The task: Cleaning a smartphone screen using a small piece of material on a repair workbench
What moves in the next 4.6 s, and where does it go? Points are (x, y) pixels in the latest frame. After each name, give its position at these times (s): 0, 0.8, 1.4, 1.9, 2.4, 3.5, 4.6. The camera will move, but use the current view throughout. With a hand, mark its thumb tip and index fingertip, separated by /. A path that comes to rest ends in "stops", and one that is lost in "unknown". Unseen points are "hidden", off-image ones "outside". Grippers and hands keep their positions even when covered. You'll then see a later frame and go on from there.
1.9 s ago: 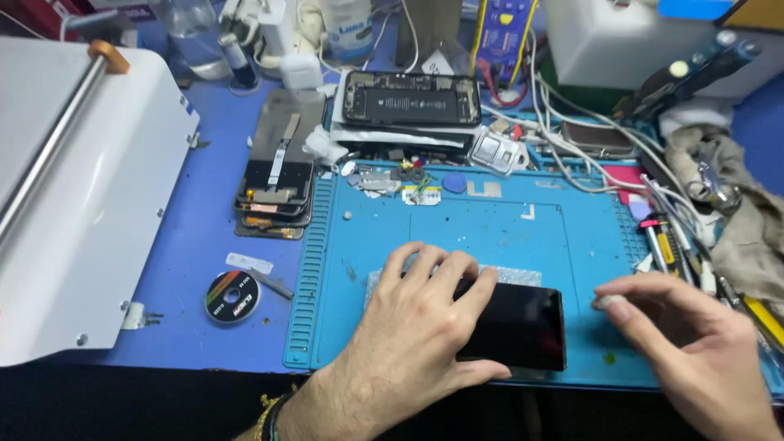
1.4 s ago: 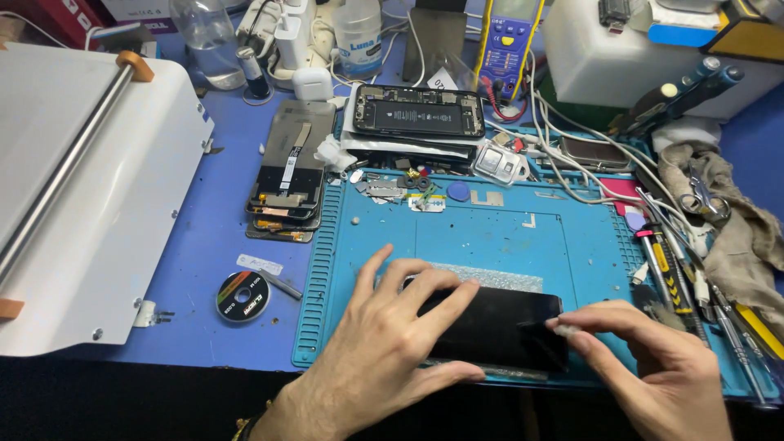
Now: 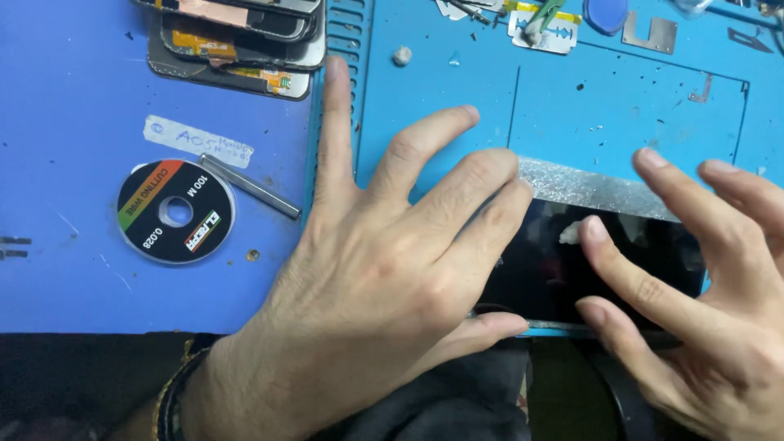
small whitish wad of cleaning material: (573, 233) (535, 211) (551, 218) (545, 217) (547, 212) (547, 216) (550, 220)
left hand: (511, 331)/(509, 185) (505, 322)/(509, 191) (512, 329)/(518, 190) (510, 330)/(519, 189) (514, 334)/(530, 187) (515, 330)/(528, 191) (524, 339)/(545, 198)
right hand: (596, 291)/(589, 230) (540, 310)/(538, 186) (565, 327)/(563, 219) (570, 301)/(558, 206) (571, 271)/(558, 203) (583, 273)/(559, 198) (582, 296)/(565, 211)

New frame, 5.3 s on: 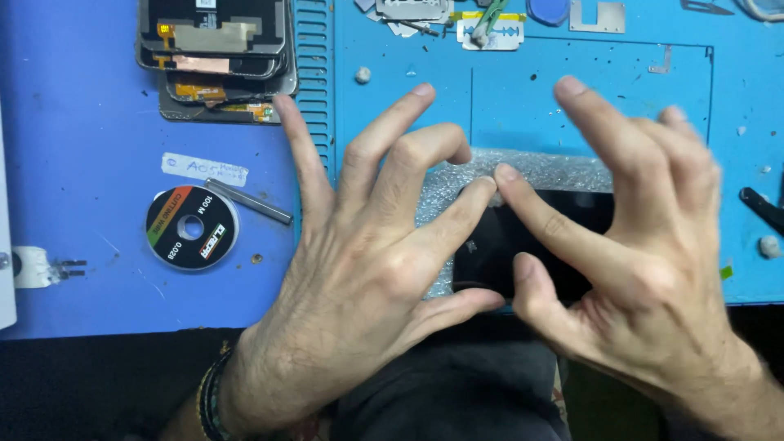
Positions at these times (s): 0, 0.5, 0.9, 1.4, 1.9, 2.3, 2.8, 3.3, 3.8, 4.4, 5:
small whitish wad of cleaning material: (496, 200) (497, 201) (510, 212) (512, 209) (526, 217) (519, 216) (500, 199) (500, 198) (500, 206) (507, 211) (515, 215)
left hand: (492, 314)/(488, 179) (495, 312)/(488, 186) (499, 315)/(485, 187) (497, 312)/(486, 187) (492, 319)/(486, 189) (496, 317)/(484, 186) (499, 287)/(484, 186) (490, 305)/(484, 179) (489, 313)/(487, 181) (499, 312)/(483, 184) (498, 316)/(484, 188)
right hand: (519, 250)/(499, 174) (525, 258)/(501, 185) (558, 269)/(524, 208) (551, 268)/(524, 201) (585, 288)/(556, 207) (529, 302)/(518, 219) (490, 280)/(506, 171) (500, 260)/(501, 173) (506, 265)/(504, 189) (535, 287)/(522, 207) (544, 288)/(526, 213)

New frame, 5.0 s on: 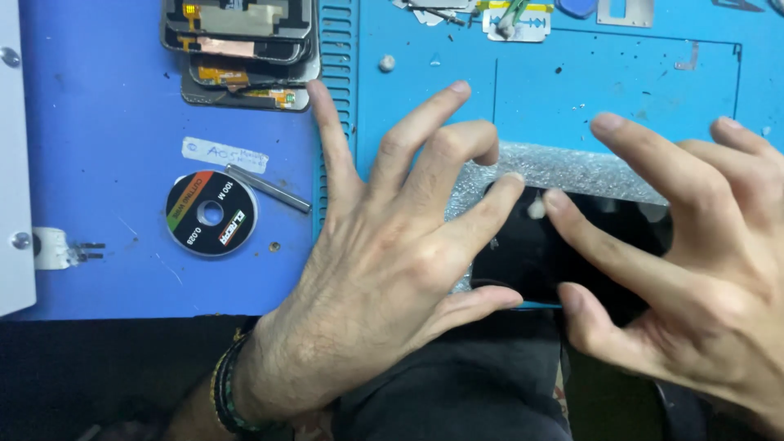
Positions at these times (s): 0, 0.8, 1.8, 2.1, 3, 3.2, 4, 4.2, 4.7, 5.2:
small whitish wad of cleaning material: (537, 208) (534, 204) (550, 221) (539, 208) (549, 208) (549, 207) (550, 213) (540, 203) (544, 202) (538, 200)
left hand: (514, 310)/(509, 179) (513, 307)/(515, 175) (518, 314)/(523, 180) (516, 316)/(522, 177) (520, 312)/(521, 179) (523, 313)/(529, 180) (520, 313)/(525, 181) (520, 312)/(528, 176) (522, 313)/(530, 182) (518, 309)/(529, 185)
right hand: (564, 282)/(548, 206) (556, 272)/(550, 200) (564, 303)/(557, 215) (521, 306)/(548, 192) (563, 290)/(564, 205) (569, 283)/(564, 201) (588, 286)/(564, 213) (566, 274)/(551, 193) (571, 268)/(555, 191) (542, 274)/(549, 196)

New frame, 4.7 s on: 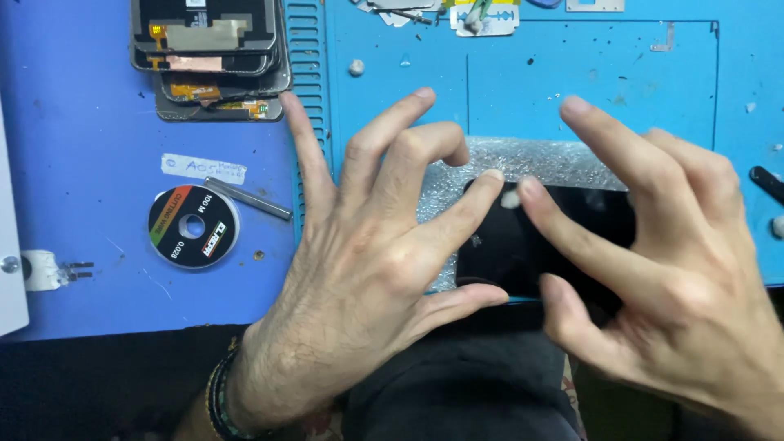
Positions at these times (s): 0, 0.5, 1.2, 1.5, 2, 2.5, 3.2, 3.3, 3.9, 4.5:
small whitish wad of cleaning material: (511, 198) (503, 197) (528, 218) (508, 213) (509, 208) (504, 197) (499, 196) (524, 205) (513, 203) (502, 199)
right hand: (541, 263)/(520, 187) (512, 271)/(514, 193) (531, 305)/(535, 222) (515, 301)/(514, 202) (530, 280)/(520, 195) (522, 254)/(513, 180) (518, 247)/(497, 175) (545, 266)/(526, 203) (569, 248)/(523, 199) (536, 250)/(511, 180)

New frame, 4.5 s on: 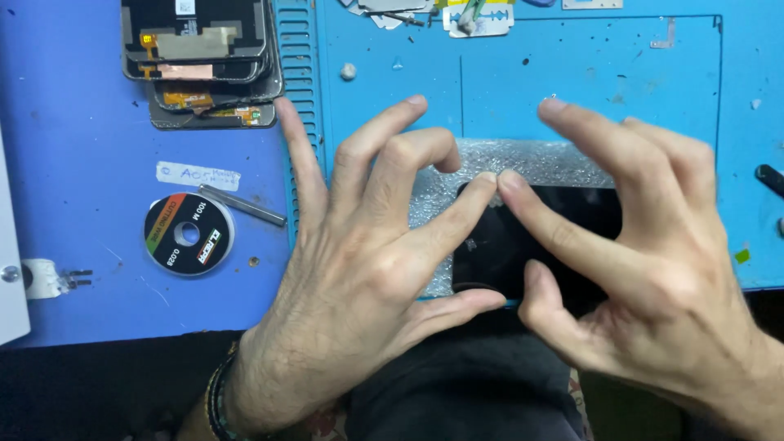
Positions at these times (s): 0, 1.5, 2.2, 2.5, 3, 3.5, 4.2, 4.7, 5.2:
small whitish wad of cleaning material: (496, 200) (507, 210) (497, 198) (505, 207) (501, 204) (518, 222) (524, 201) (494, 199) (511, 207)
left hand: (498, 312)/(491, 183) (494, 317)/(480, 187) (487, 314)/(478, 190) (498, 316)/(486, 187) (496, 313)/(487, 188) (499, 319)/(481, 193) (500, 315)/(479, 189) (499, 297)/(474, 188) (498, 315)/(473, 185)
right hand: (531, 252)/(504, 181) (528, 281)/(517, 203) (510, 264)/(499, 178) (541, 278)/(518, 199) (536, 281)/(513, 193) (598, 251)/(577, 221) (539, 196)/(529, 176) (491, 275)/(505, 168) (529, 305)/(519, 210)

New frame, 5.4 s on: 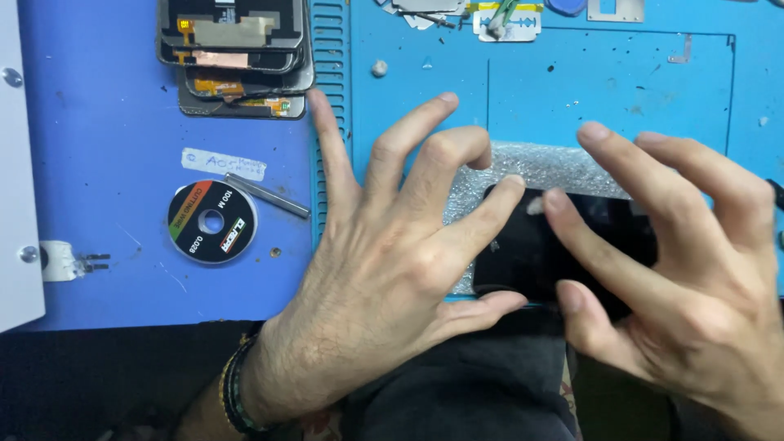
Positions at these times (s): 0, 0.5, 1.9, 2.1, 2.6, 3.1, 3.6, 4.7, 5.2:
small whitish wad of cleaning material: (537, 205) (541, 210) (538, 208) (546, 209) (546, 209) (538, 208) (537, 208) (549, 210) (556, 209)
left hand: (516, 310)/(510, 183) (521, 310)/(514, 182) (522, 310)/(515, 186) (524, 316)/(519, 188) (523, 313)/(523, 185) stops
right hand: (566, 278)/(547, 200) (587, 267)/(547, 206) (578, 268)/(546, 215) (597, 283)/(551, 217) (606, 279)/(549, 215) (598, 281)/(548, 207) (599, 271)/(546, 203) (611, 274)/(559, 214) (621, 274)/(567, 209)

